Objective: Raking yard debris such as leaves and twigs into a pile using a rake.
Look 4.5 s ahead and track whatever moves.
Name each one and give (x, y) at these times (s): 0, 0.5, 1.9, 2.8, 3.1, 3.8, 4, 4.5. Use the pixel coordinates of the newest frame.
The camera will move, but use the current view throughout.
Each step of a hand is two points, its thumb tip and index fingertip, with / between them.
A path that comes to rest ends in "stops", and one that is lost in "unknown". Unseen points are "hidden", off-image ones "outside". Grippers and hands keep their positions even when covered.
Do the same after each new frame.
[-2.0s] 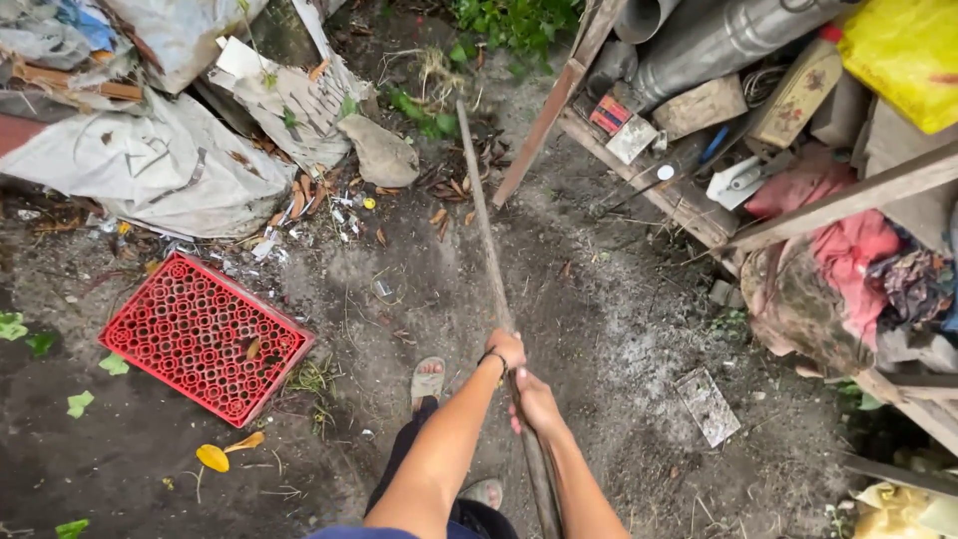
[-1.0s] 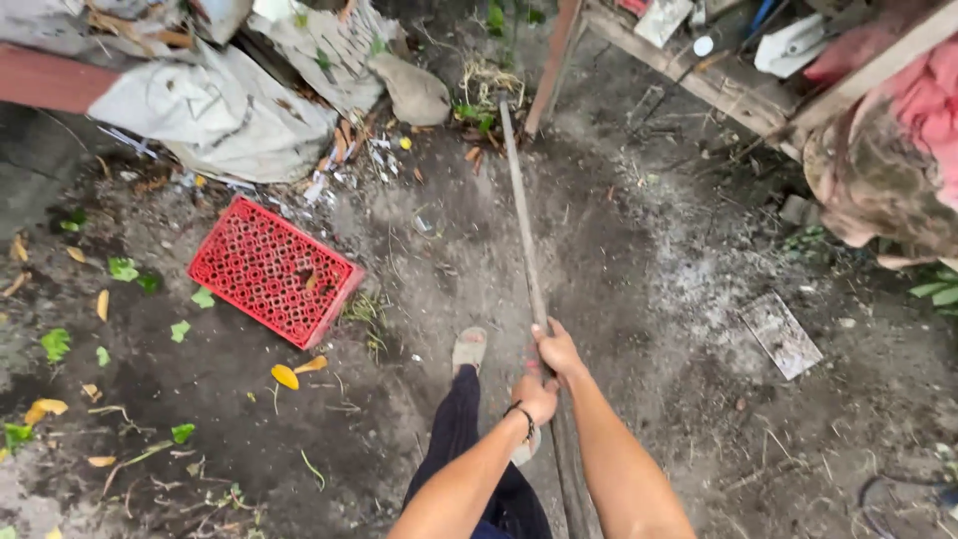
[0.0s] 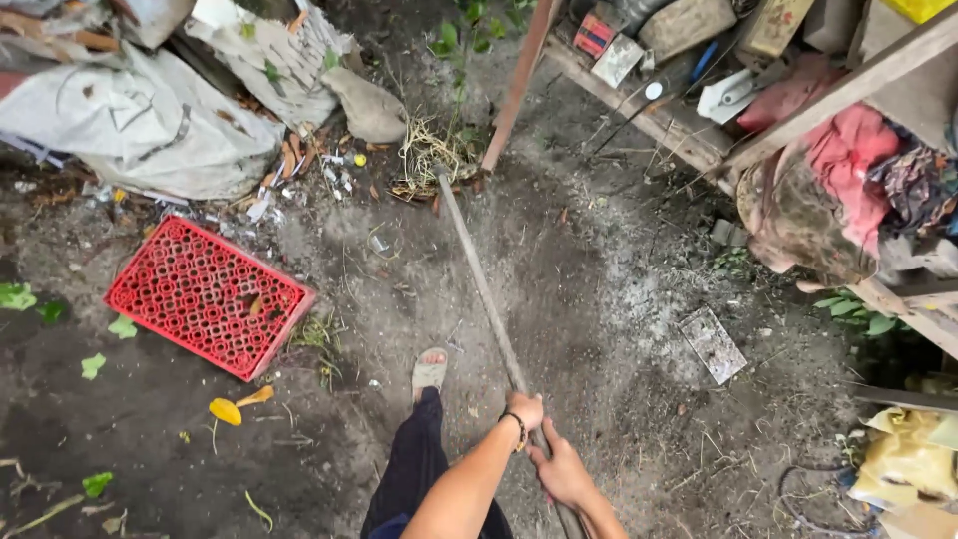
long-handled rake: (501, 337) (495, 415) (496, 409) (511, 363) (505, 367) (535, 508) (541, 538) (463, 441)
tangle of dry pale vines: (431, 156) (414, 248) (418, 231) (444, 179) (445, 180) (465, 332) (469, 359) (332, 257)
pile of brown leaves and twigs: (437, 186) (431, 272) (439, 278) (444, 330) (444, 330) (461, 345) (466, 361) (458, 349)
left hand: (536, 393)/(523, 397) outside (526, 455)/(526, 462) (535, 413)/(509, 390) (522, 402)/(512, 398) outside outside (493, 453)/(481, 448)
right hand: (530, 447)/(546, 416) outside/(554, 531) (540, 537)/outside (528, 437)/(519, 446) (519, 441)/(513, 463) unknown

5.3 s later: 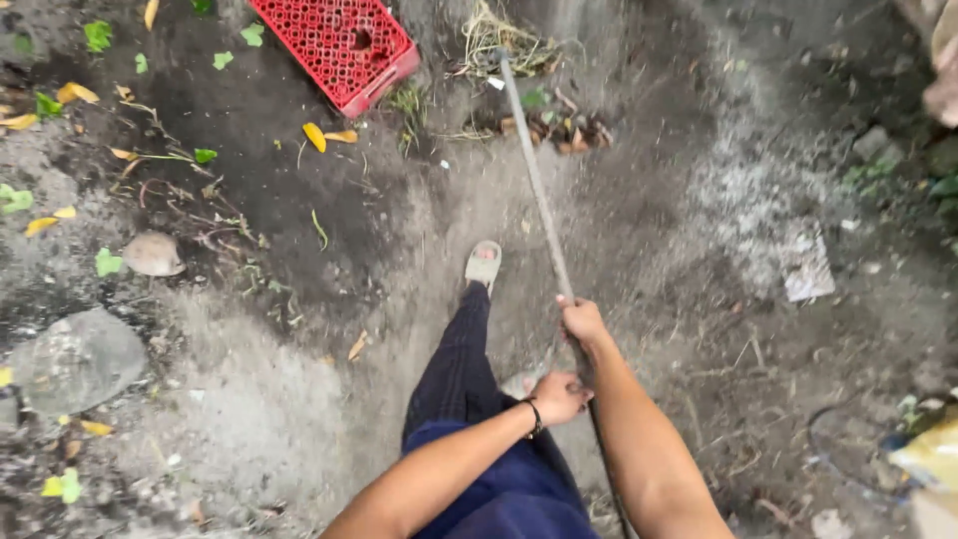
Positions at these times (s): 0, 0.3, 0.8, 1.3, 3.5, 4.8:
long-handled rake: (563, 281) (562, 358) (593, 329) (594, 249) (601, 482) (509, 469)
tangle of dry pale vines: (498, 42) (514, 135) (546, 106) (612, 18) (629, 288) (500, 286)
pile of brown leaves and twigs: (551, 129) (544, 159) (539, 182) (539, 182) (539, 182) (474, 311)
left hand: (589, 385)/(581, 384) (566, 383)/(557, 395) (617, 383)/(608, 392) (607, 287)/(592, 291) outside/(592, 507) (525, 511)/(513, 499)
right hand: (555, 301)/(557, 310) (567, 431)/(564, 454) (596, 463)/(597, 492) (573, 331)/(584, 342) unknown

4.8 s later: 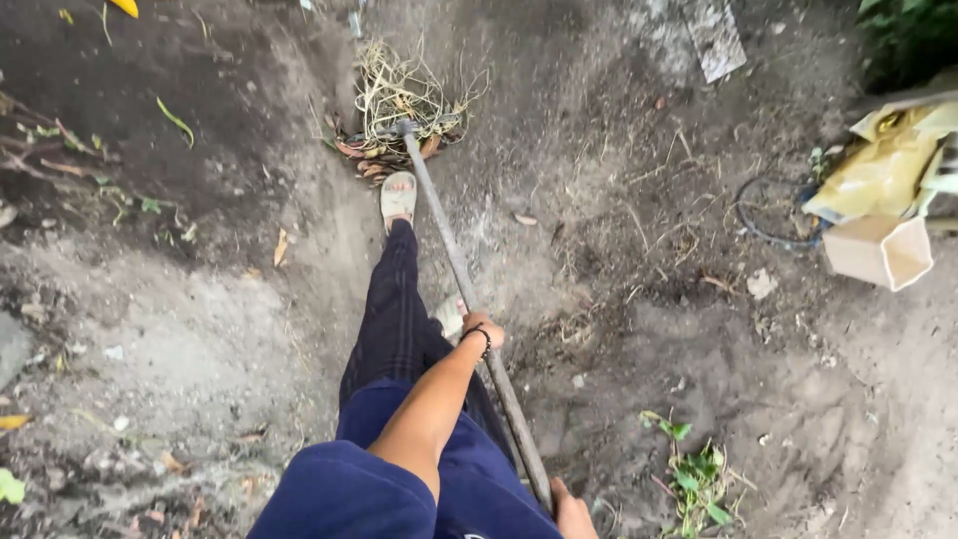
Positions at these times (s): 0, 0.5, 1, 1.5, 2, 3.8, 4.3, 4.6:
long-handled rake: (469, 296) (489, 231) (464, 169) (516, 290) (604, 256) hidden (519, 107) (498, 196)
tangle of dry pale vines: (401, 99) outside outside (455, 81) (584, 27) hidden outside outside
pile of brown leaves and twigs: (386, 153) (398, 185) stops
left hand: (495, 332)/(482, 328) (518, 251)/(485, 238) (496, 203)/(460, 183) (551, 345)/(539, 340) (604, 341)/(602, 344) outside (383, 97)/(362, 119) (474, 196)/(449, 217)
right hand: (532, 505)/(542, 484) (533, 399)/(544, 396) (478, 214)/(473, 218) (539, 448)/(541, 458) (574, 445)/(585, 426) unknown

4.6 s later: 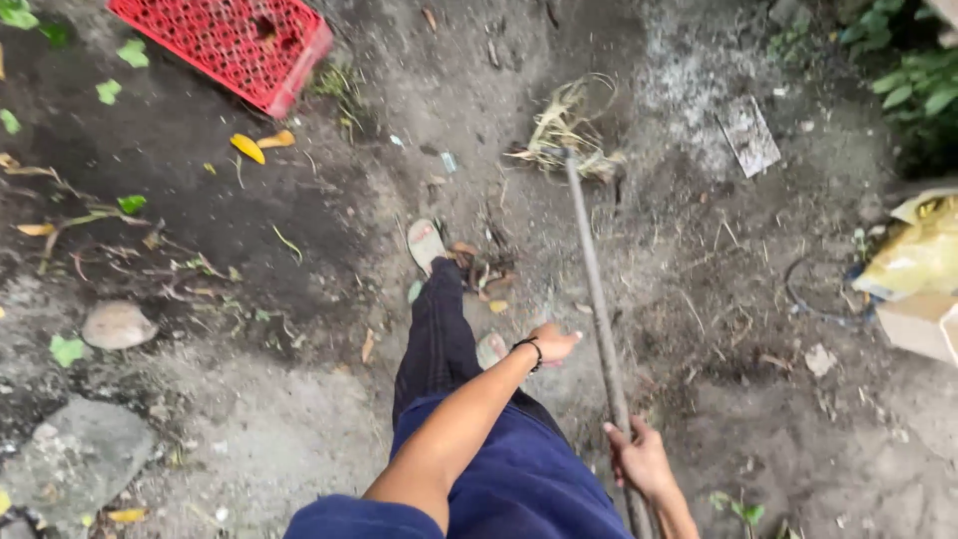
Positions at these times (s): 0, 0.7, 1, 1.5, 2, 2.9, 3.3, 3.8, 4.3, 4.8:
long-handled rake: (603, 329) (533, 334) (515, 272) (521, 279) (532, 415) (488, 429) (479, 453) (512, 517) outside (615, 538)
tangle of dry pale vines: (566, 132) (496, 149) (483, 120) (456, 52) (491, 245) (415, 263) (377, 291) (434, 381) (483, 471) (605, 399)
pile of brown leaves and twigs: (479, 273) (479, 273) (479, 273) (479, 273) (479, 273) (479, 273) (479, 273) (479, 273) (492, 380) (491, 399)
left hand: (580, 327)/(557, 343) (551, 366)/(542, 376) (523, 264)/(513, 272) (540, 312)/(533, 318) (548, 424)/(521, 408) (508, 420)/(495, 414) (516, 500)/(505, 491) outside outside (617, 514)/(609, 512)
right hand: (604, 416)/(612, 427) (553, 448)/(562, 431) (521, 346)/(535, 326) (537, 407)/(538, 388) (550, 505)/(551, 521) outside (513, 526)/(522, 513) outside outside outside

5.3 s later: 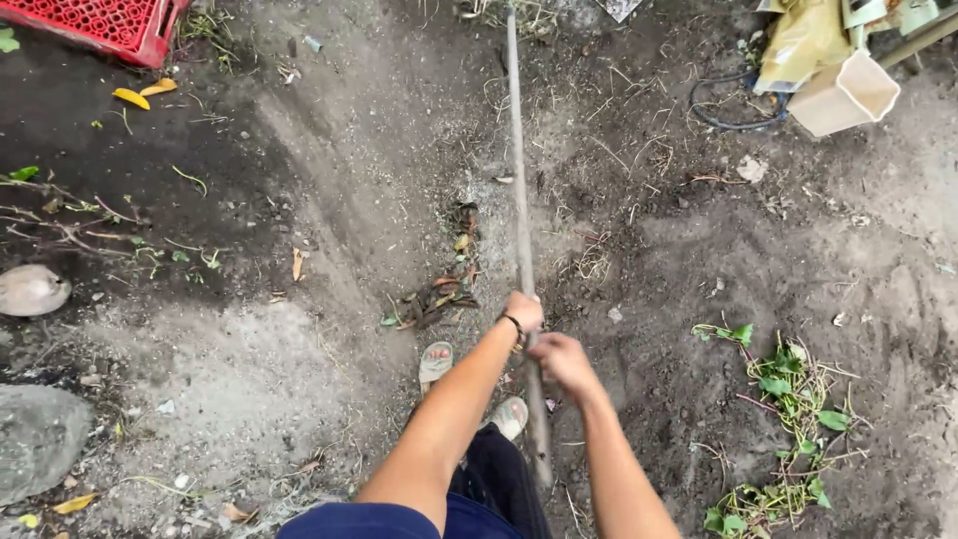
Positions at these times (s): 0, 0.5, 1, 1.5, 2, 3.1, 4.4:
long-handled rake: (524, 232) (556, 346) (546, 444) (527, 429) (470, 410) (530, 493) (548, 433)
tangle of dry pale vines: (509, 12) (507, 123) (499, 241) (437, 250) (303, 250) (392, 352) (452, 294)
left hand: (535, 295)/(530, 305) (572, 434)/(574, 441) (551, 453)/(560, 479) (554, 480)/(574, 505) (515, 425)/(508, 424) (538, 497)/(539, 503) (561, 431)/(552, 429)
right hand: (524, 348)/(525, 346) (569, 391)/(561, 388) outside outside (519, 511)/(520, 478) (555, 534)/(549, 535) (576, 508)/(570, 506)

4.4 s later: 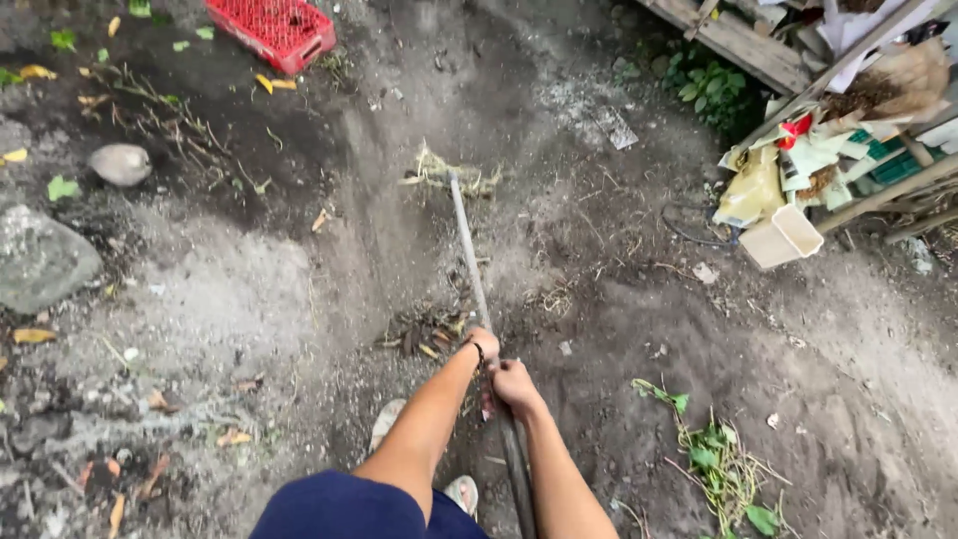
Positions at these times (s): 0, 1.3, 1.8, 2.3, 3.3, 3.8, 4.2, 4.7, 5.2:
long-handled rake: (485, 322) (460, 388) (468, 487) (461, 538) (360, 397) (393, 452) (443, 534) outside outside
tangle of dry pale vines: (449, 172) (424, 223) (423, 309) (424, 350) (281, 231) (304, 280) (347, 357) (386, 433) (404, 410)
pile of brown leaves and twigs: (427, 329) (427, 329) (429, 336) (431, 374) (442, 367) (442, 367) (442, 367) (456, 399) (436, 416)
left hand: (496, 342)/(489, 347) (478, 446)/(469, 435) (475, 508)/(468, 520) outside (378, 400)/(368, 405) (412, 469)/(400, 475) outside outside outside
right hand: (489, 363)/(485, 373) (456, 396)/(458, 399) (476, 531)/(474, 529) outside (366, 449)/(376, 445) (405, 472)/(416, 485) outside outside outside

